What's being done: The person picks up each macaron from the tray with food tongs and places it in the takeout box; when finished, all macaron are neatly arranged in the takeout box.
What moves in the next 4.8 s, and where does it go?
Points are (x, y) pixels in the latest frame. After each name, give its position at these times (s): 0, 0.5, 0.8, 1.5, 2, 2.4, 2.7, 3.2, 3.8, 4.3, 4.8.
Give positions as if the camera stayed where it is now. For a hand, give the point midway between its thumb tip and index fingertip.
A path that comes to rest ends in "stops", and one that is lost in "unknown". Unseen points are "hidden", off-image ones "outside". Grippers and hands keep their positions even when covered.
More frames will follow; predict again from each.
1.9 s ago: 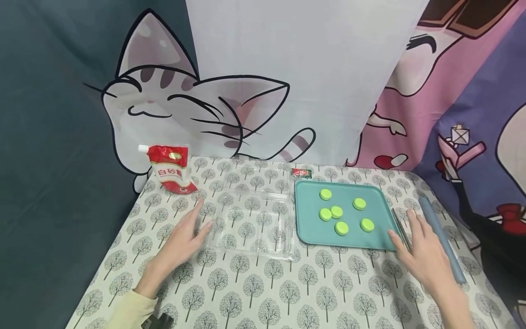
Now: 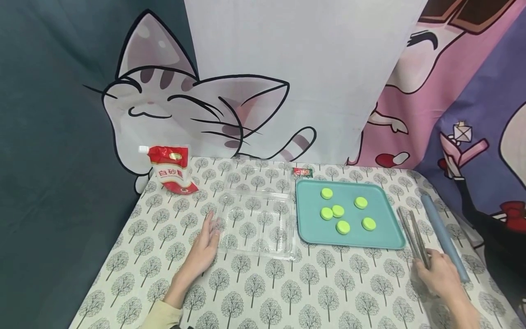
metal food tongs: (414, 239) (419, 237) (411, 236) (394, 245) (392, 244) (389, 237) (379, 232) (355, 221) (313, 215) (275, 216) (262, 216)
green macaron: (369, 224) (369, 224) (369, 224) (369, 224) (368, 222) (365, 213) (353, 206) (327, 197) (284, 197) (249, 206) (238, 211)
right hand: (427, 256) (431, 250) (422, 252) (407, 262) (404, 260) (400, 254) (392, 247) (366, 235) (324, 226) (288, 225) (274, 222)

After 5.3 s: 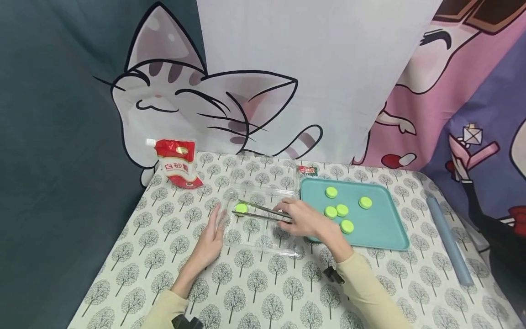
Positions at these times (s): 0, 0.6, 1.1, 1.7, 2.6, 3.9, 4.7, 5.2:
metal food tongs: (264, 213) (288, 202) (326, 199) (368, 205) (388, 223) (384, 222) (356, 216) (329, 218)
green macaron: (365, 203) (365, 203) (365, 203) (365, 203) (365, 203) (360, 195) (325, 187) (297, 193)
right hand: (276, 219) (299, 213) (336, 212) (377, 219) (399, 236) (393, 235) (365, 230) (339, 230)

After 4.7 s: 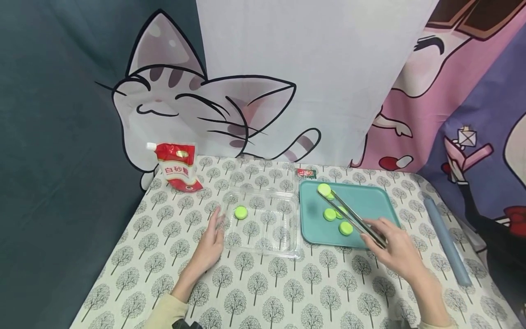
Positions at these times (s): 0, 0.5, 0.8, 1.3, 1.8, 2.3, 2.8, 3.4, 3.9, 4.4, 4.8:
metal food tongs: (354, 218) (327, 219) (311, 221) (286, 224) (281, 220) (287, 222) (306, 214) (340, 212) (355, 210) stops
green macaron: (324, 189) (296, 194) (280, 199) (257, 211) stops
right hand: (363, 231) (338, 231) (321, 232) (296, 231) (292, 228) (297, 229) (317, 224) (350, 223) (364, 221) stops

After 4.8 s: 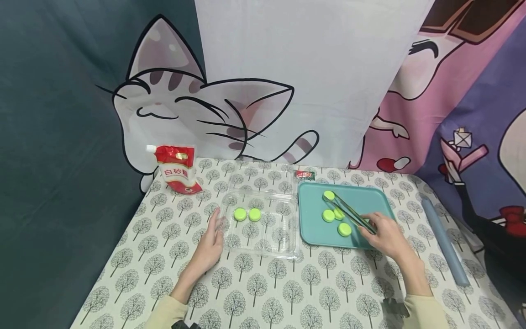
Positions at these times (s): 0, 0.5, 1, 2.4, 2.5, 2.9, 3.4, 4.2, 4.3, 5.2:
metal food tongs: (351, 214) (354, 212) (345, 210) (297, 224) (296, 224) (292, 224) (295, 225) (325, 219) (329, 219) (367, 230)
green macaron: (329, 196) (329, 192) (315, 187) (268, 213) (268, 214) stops
right hand: (361, 224) (363, 224) (355, 221) (308, 233) (307, 233) (304, 233) (306, 232) (336, 230) (340, 230) (375, 243)

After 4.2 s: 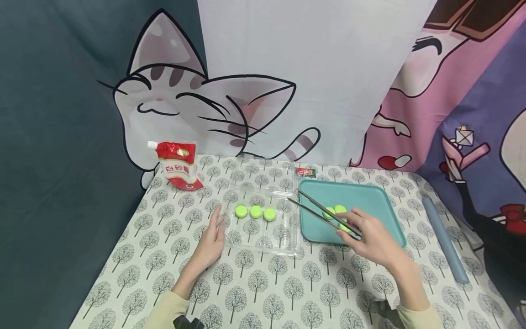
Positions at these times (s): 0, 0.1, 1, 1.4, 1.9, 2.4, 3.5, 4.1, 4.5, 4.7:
metal food tongs: (326, 217) (331, 217) (367, 228) (373, 232) (368, 230) (368, 228) (328, 219) (311, 223) (304, 222) (304, 221)
green macaron: (340, 210) (340, 210) (340, 210) (340, 210) (341, 210) (342, 205) (295, 198) (282, 212) stops
right hand: (337, 228) (341, 227) (375, 240) (381, 245) (377, 242) (378, 238) (339, 230) (321, 232) (318, 230) (317, 229)

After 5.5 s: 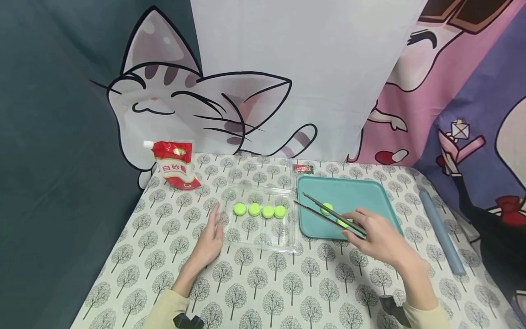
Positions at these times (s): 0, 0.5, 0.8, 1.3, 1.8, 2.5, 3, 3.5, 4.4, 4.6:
metal food tongs: (333, 218) (351, 221) (353, 224) (354, 226) (354, 223) (334, 213) (301, 212) (271, 221) (269, 224) (276, 223)
green macaron: (326, 208) (326, 208) (326, 208) (327, 208) (327, 202) (301, 190) (267, 195) (240, 213) (236, 221) (236, 221)
right hand: (342, 227) (362, 231) (364, 234) (364, 237) (363, 234) (345, 224) (312, 221) (282, 228) (281, 230) (288, 230)

